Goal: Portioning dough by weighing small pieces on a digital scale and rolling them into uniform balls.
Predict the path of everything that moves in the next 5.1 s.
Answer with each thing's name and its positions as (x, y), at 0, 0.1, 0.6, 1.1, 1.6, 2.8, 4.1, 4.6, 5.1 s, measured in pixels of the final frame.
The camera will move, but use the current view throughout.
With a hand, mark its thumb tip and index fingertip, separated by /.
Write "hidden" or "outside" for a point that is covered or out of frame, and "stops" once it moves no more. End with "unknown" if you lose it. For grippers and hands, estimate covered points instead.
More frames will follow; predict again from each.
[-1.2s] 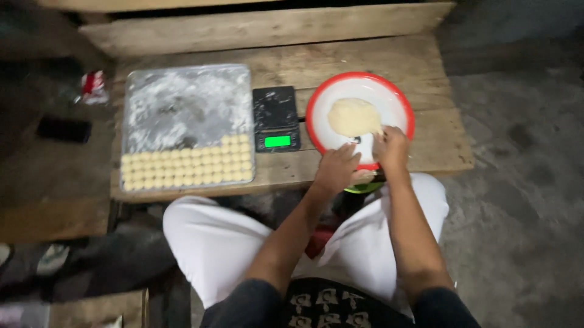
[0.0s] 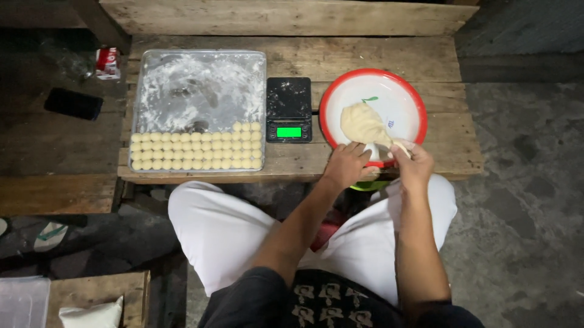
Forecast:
large lump of dough: (365, 124) (366, 125) (373, 114) (367, 119) (369, 120) (363, 119) (372, 123) stops
small piece of dough: hidden hidden hidden hidden (327, 127) (294, 108) hidden hidden hidden
left hand: (377, 166)/(371, 150) (378, 168)/(372, 152) (376, 168)/(373, 152) (364, 142)/(367, 138) (335, 130)/(331, 126) (305, 197)/(305, 203) (335, 190)/(341, 191) (306, 226)/(336, 199) (293, 203)/(322, 188)
right hand: (394, 147)/(397, 141) (395, 143)/(399, 138) (428, 100)/(445, 83) (411, 131)/(412, 108) (361, 143)/(381, 120) (362, 136)/(383, 108) (345, 184)/(351, 142) (315, 243)/(355, 175) (295, 223)/(309, 186)

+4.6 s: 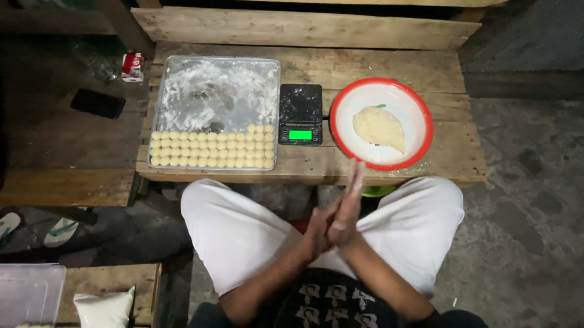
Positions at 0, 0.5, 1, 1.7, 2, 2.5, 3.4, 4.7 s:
left hand: (316, 214)/(344, 192) (303, 196)/(330, 185) (275, 187)/(294, 184) (278, 212)/(291, 172) (280, 181)/(313, 171) (300, 190)/(323, 179) (239, 140)/(251, 140) (245, 127)/(247, 123)
right hand: (324, 228)/(363, 166) (305, 213)/(319, 179) (278, 242)/(281, 183) (273, 235)/(276, 185) (279, 226)/(279, 182) (297, 234)/(298, 184) (394, 168)/(413, 143) (410, 156)/(417, 143)

